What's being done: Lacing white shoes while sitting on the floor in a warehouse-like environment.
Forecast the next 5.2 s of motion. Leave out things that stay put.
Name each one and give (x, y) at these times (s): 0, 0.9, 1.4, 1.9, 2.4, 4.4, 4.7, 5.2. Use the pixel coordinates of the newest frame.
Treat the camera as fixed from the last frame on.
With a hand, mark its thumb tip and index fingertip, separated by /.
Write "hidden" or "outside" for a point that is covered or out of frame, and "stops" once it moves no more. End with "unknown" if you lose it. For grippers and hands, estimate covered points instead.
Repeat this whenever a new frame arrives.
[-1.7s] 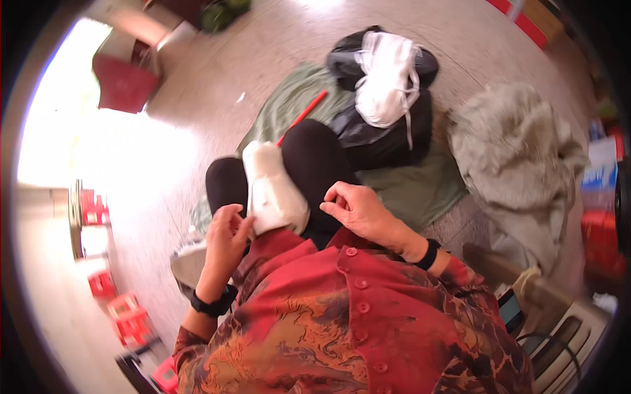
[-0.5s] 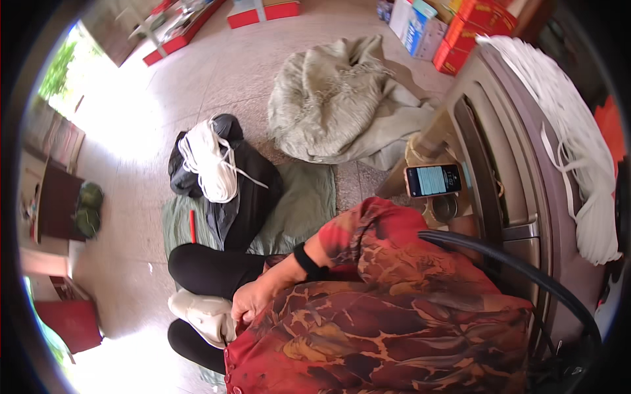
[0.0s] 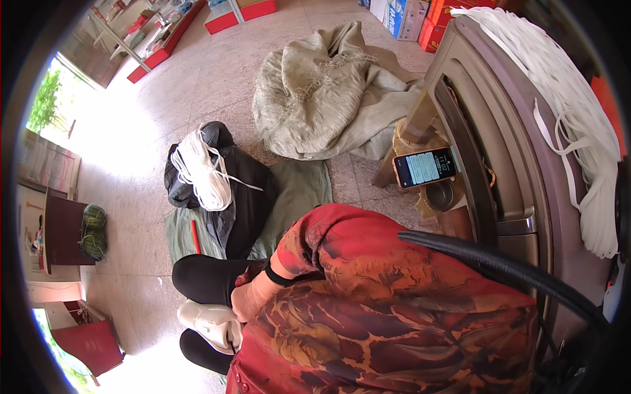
white shoelace: hidden hidden hidden hidden (243, 173) (216, 302) (204, 319) (211, 322)
left hand: (235, 322)/(227, 315) (227, 319)/(222, 315) (228, 335)/(225, 333) (218, 362)/(219, 363) (222, 359)/(223, 363) (205, 391)/(203, 388) (205, 349)/(191, 346) (221, 346)/(216, 349)
right hand: (248, 314)/(246, 310) (233, 321)/(230, 318) (238, 322)/(234, 318) (233, 209)/(235, 204) (240, 181)/(244, 175) (223, 121)/(220, 128) (195, 258)/(199, 259) (222, 309)/(220, 304)

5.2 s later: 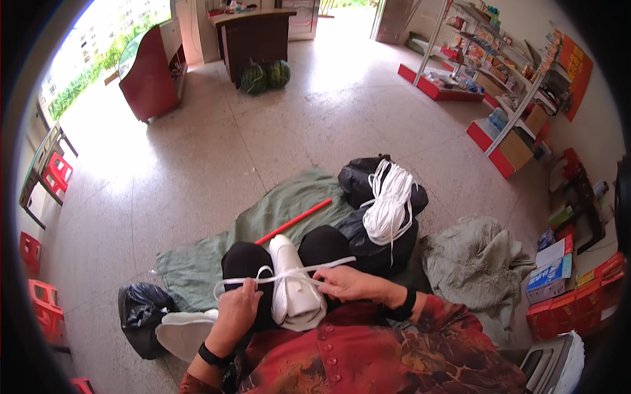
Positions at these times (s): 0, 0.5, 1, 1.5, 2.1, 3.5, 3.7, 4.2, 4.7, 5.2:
white shoelace: (290, 274) (284, 267) (284, 266) (286, 265) (287, 259) (279, 261) (280, 260) (281, 257) (287, 253) (285, 252)
left hand: (261, 290)/(255, 285) (261, 281)/(257, 274) (246, 270)/(244, 254) (248, 258)/(248, 256) (270, 269)/(269, 267) (278, 274)/(278, 266) stops
right hand: (316, 285)/(313, 277) (306, 268)/(305, 260) (308, 258)/(309, 259) (306, 260)/(309, 260) (307, 258)/(310, 261) (293, 273)/(293, 267) (292, 271)/(291, 265) (293, 273)/(290, 265) (293, 276)/(293, 273) (295, 276)/(302, 272)

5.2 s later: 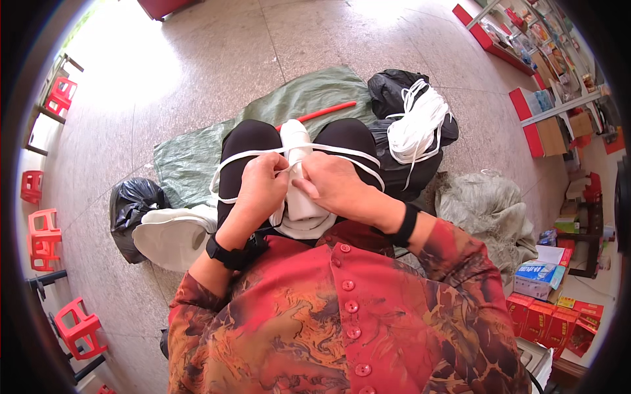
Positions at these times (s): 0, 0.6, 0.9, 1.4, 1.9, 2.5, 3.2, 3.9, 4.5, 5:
white shoe upper: (300, 184) (304, 183) (306, 188) (314, 192) (319, 184) (314, 185) (302, 192) (302, 192) (302, 177) (305, 184)
white shoelace: (294, 149) (306, 155) (309, 151) (311, 148) (317, 149) (313, 143) (284, 160) (301, 160) (321, 159) (321, 159)
left hand: (282, 172)/(282, 169) (300, 171)/(283, 154) (309, 170)/(288, 154) (310, 171)/(307, 156) (309, 168)/(307, 162) (312, 168)/(313, 160) (273, 133)/(291, 143) (302, 170)/(285, 129) (328, 212)/(331, 197) (318, 213)/(324, 193)
right hand: (300, 178)/(310, 176) (344, 168)/(351, 167) (324, 180)/(325, 163) (323, 173)/(319, 169) (327, 171)/(326, 164) (327, 169)/(329, 164) (285, 173)/(288, 170) (300, 137)/(299, 139) (326, 86)/(323, 92) unknown

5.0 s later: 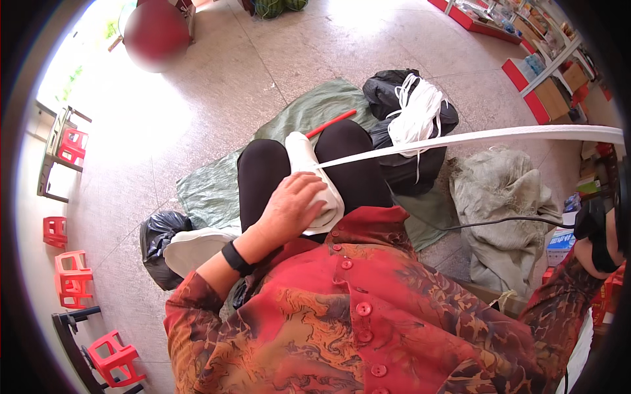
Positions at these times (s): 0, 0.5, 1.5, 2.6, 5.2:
white shoelace: (321, 156) (325, 159) (307, 164) (314, 164) (342, 166)
left hand: (329, 207)/(331, 188) (168, 130)/(170, 151) (285, 178)/(285, 173) (298, 186)/(290, 180) (295, 166)/(292, 168)

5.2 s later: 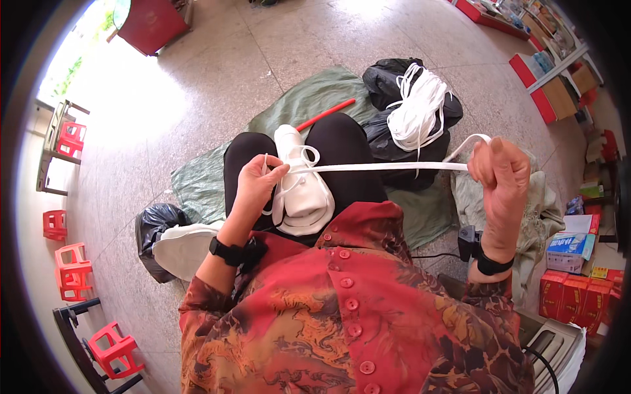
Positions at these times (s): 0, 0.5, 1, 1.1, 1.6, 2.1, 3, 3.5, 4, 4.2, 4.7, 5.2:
white shoe upper: (301, 185) (301, 185) (295, 184) (295, 185) (293, 199) (289, 194) (289, 194) (292, 192) stops
white shoelace: (330, 168) (339, 169) (309, 171) (306, 170) (292, 149) (284, 176) stops
left hand: (284, 164)/(281, 166) (287, 167)/(284, 175) (300, 154)/(297, 155) (301, 149)/(298, 151) (293, 160)/(291, 162) (145, 203)/(152, 229) (261, 196)/(263, 193) (261, 189)/(262, 185) (260, 192)/(260, 193) (262, 191)/(261, 192) (265, 192)/(266, 191) (271, 194)/(270, 191)
right hand: (501, 143)/(492, 176) (536, 147)/(531, 172) (305, 208)/(298, 189) (294, 208)/(291, 196) (248, 124)/(236, 113) (468, 63)/(461, 63) (312, 177)/(312, 175) stops

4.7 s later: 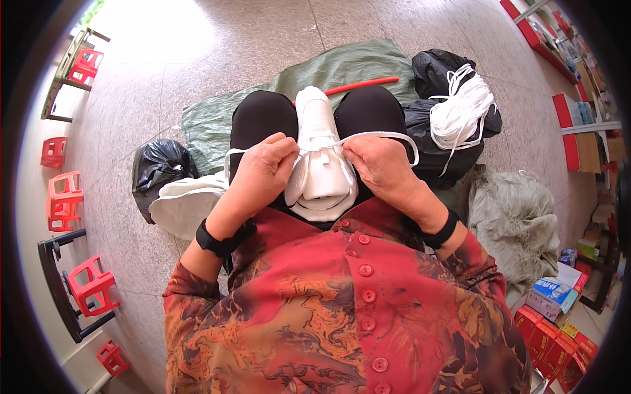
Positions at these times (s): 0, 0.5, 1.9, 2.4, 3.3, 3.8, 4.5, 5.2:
white shoe upper: (319, 158) (322, 157) (350, 158) (331, 164) (331, 164) (342, 168) (323, 161) (320, 162)
white shoelace: (319, 146) (322, 145) (350, 152) (345, 142) (346, 141) (352, 131) (310, 141) (313, 151)
left hand: (293, 156)/(295, 156) (299, 160)/(299, 156) (360, 215)/(375, 217) (304, 157)/(298, 158) (307, 155)/(310, 146) (324, 160)/(335, 147) (273, 81)/(269, 78) (296, 160)/(291, 145)

